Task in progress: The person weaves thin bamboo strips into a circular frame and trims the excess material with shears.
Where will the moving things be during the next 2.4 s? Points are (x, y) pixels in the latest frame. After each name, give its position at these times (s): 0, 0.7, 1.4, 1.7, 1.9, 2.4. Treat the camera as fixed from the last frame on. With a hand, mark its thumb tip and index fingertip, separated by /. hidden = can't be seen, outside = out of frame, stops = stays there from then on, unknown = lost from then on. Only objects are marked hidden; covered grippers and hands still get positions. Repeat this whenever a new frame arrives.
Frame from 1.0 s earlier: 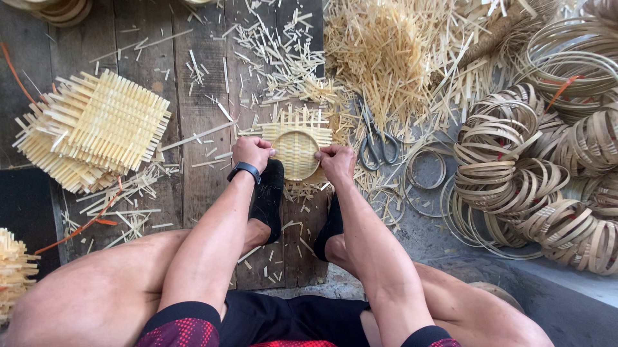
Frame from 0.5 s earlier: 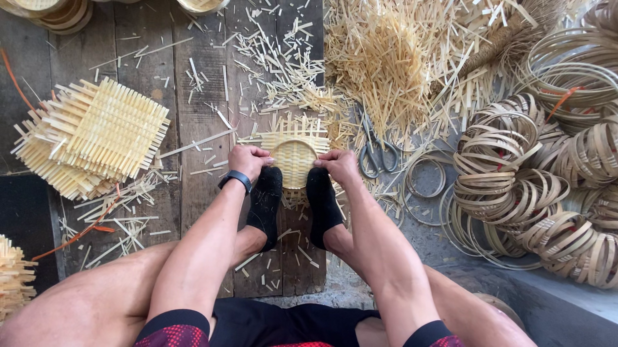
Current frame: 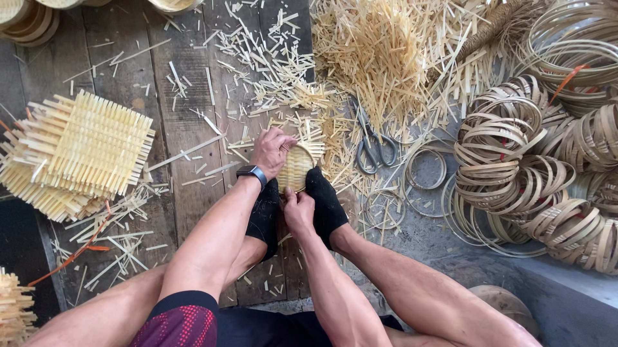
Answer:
bamboo ring frame with woven base: (295, 168) (288, 168) (283, 176) (286, 150) (283, 150) (293, 157)
metal shears: (372, 143) (372, 143) (367, 154) (360, 157) (360, 181) (336, 169)
round wooden disc with block handle: hidden hidden (283, 175) (285, 152) (281, 151) (294, 158)
left hand: (290, 145)/(294, 141) (291, 142)/(289, 140) (279, 190)/(286, 167) (289, 170)/(286, 147) (291, 161)/(278, 138) (305, 165)/(282, 149)
right hand: (286, 186)/(284, 197) (306, 152)/(311, 161) (365, 176)/(380, 163) (361, 181)/(365, 173) (354, 196)/(365, 194) (350, 180)/(360, 176)

